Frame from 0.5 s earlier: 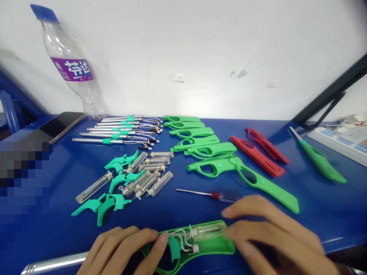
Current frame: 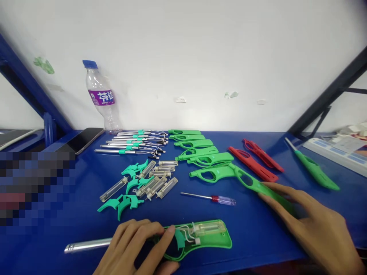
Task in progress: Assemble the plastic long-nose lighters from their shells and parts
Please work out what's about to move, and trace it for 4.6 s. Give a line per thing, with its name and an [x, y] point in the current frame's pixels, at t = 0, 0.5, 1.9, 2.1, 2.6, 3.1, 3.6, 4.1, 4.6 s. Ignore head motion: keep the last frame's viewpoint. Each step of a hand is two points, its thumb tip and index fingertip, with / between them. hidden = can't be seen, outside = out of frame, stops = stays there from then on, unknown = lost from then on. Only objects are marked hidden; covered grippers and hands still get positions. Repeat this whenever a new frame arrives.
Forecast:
green lighter shell half: [265, 191] [206, 237] [194, 239] [194, 239] [193, 239] [193, 242] [201, 228] [196, 227] [192, 238]
right hand: [267, 201]/[267, 187] [222, 252]/[217, 236] [197, 246]/[185, 235] [198, 245]/[185, 233] [199, 248]/[185, 234] [200, 251]/[186, 236] [212, 239]/[200, 224] [203, 238]/[190, 225] [205, 254]/[192, 238]

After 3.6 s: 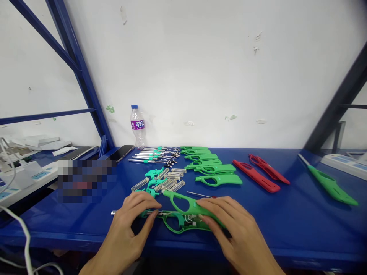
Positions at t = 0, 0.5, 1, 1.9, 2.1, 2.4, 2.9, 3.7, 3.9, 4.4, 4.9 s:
green lighter body with metal nozzle: [181, 223] [181, 224] [180, 226] [181, 223] [182, 223] [182, 223] [182, 222] [184, 223] [183, 224] [184, 225] [185, 233]
green lighter shell half: [198, 208] [196, 212] [192, 217] [192, 219] [192, 220] [192, 220] [192, 220] [194, 222] [194, 223] [194, 223] [196, 230]
left hand: [156, 209]/[161, 206] [157, 212]/[166, 218] [158, 211]/[163, 216] [159, 212]/[163, 211] [158, 213]/[163, 212] [158, 214]/[163, 212] [158, 214]/[163, 217] [143, 219]/[145, 209] [151, 218]/[154, 216] [162, 226]/[164, 216] [145, 234]/[162, 222]
right hand: [205, 215]/[197, 204] [200, 218]/[191, 210] [199, 225]/[191, 215] [201, 224]/[191, 213] [200, 224]/[191, 216] [200, 225]/[190, 217] [199, 227]/[189, 218] [201, 230]/[191, 222] [201, 231]/[190, 220] [203, 232]/[192, 215] [207, 239]/[193, 217]

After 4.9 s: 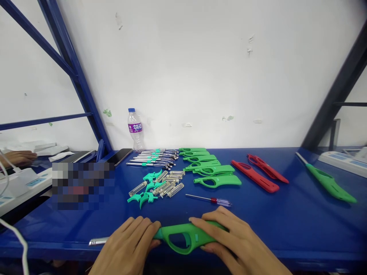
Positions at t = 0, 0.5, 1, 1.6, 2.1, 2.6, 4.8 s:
green lighter body with metal nozzle: [183, 238] [183, 230] [182, 227] [180, 227] [180, 225] [181, 227] hidden
green lighter shell half: [195, 235] [194, 229] [191, 226] [190, 225] [189, 223] [190, 225] hidden
small screwdriver with red and clear handle: [211, 200] [211, 200] [211, 200] [212, 202] [215, 196] [213, 199] [226, 204]
left hand: [143, 240]/[160, 227] [154, 229]/[169, 215] [166, 239]/[175, 220] [166, 236]/[171, 221] stops
right hand: [206, 243]/[191, 221] [201, 239]/[188, 218] [212, 218]/[199, 209] [222, 209]/[210, 204] [222, 209]/[212, 200] [223, 208]/[210, 200] [179, 182]/[180, 185]

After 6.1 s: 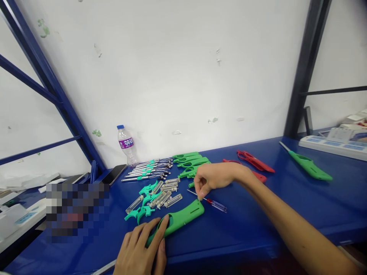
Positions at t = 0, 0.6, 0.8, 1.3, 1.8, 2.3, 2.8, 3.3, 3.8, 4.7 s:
small screwdriver with red and clear handle: [209, 201] [209, 201] [209, 201] [209, 201] [206, 202] [201, 188] [196, 181] [192, 181] [192, 183] [193, 184]
right hand: [201, 200]/[200, 201] [202, 205]/[200, 205] [202, 206]/[200, 206] [202, 205]/[200, 205] [218, 214]/[223, 204] [215, 194]/[221, 195] [210, 166]/[210, 166] [201, 167]/[198, 166] stops

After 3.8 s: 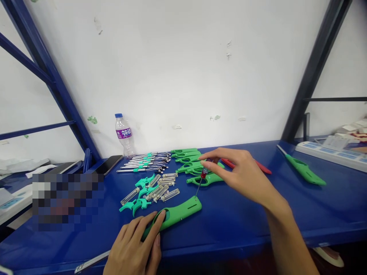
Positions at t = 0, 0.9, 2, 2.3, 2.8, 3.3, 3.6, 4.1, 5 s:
small screwdriver with red and clear handle: [202, 177] [202, 179] [200, 184] [200, 182] [203, 183] [200, 182] [199, 186] [202, 180] [201, 185]
right hand: [204, 162]/[199, 162] [201, 164]/[198, 164] [200, 173]/[190, 174] [198, 171]/[193, 173] [192, 168]/[213, 178] [192, 167]/[194, 181] [196, 170]/[191, 188] [197, 165]/[198, 174] [192, 176]/[197, 187]

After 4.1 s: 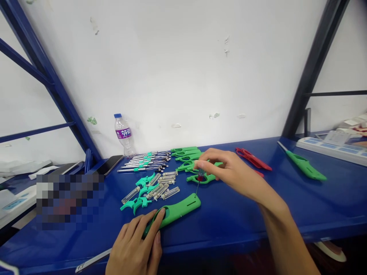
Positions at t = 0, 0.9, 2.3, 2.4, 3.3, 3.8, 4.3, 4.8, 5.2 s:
green lighter body with metal nozzle: [168, 215] [168, 214] [168, 215] [170, 219] stops
green lighter shell half: [175, 215] [174, 215] [175, 216] [176, 220] [178, 223] stops
left hand: [153, 232]/[164, 210] [154, 231]/[164, 210] [153, 232]/[164, 214] [154, 231]/[164, 216] [155, 233]/[164, 219] stops
right hand: [194, 163]/[196, 172] [190, 174]/[194, 185] [193, 164]/[208, 170] [193, 164]/[210, 171] [197, 162]/[200, 170] [201, 159]/[197, 165] [198, 160]/[194, 167] [196, 163]/[193, 166] [190, 177]/[190, 178]

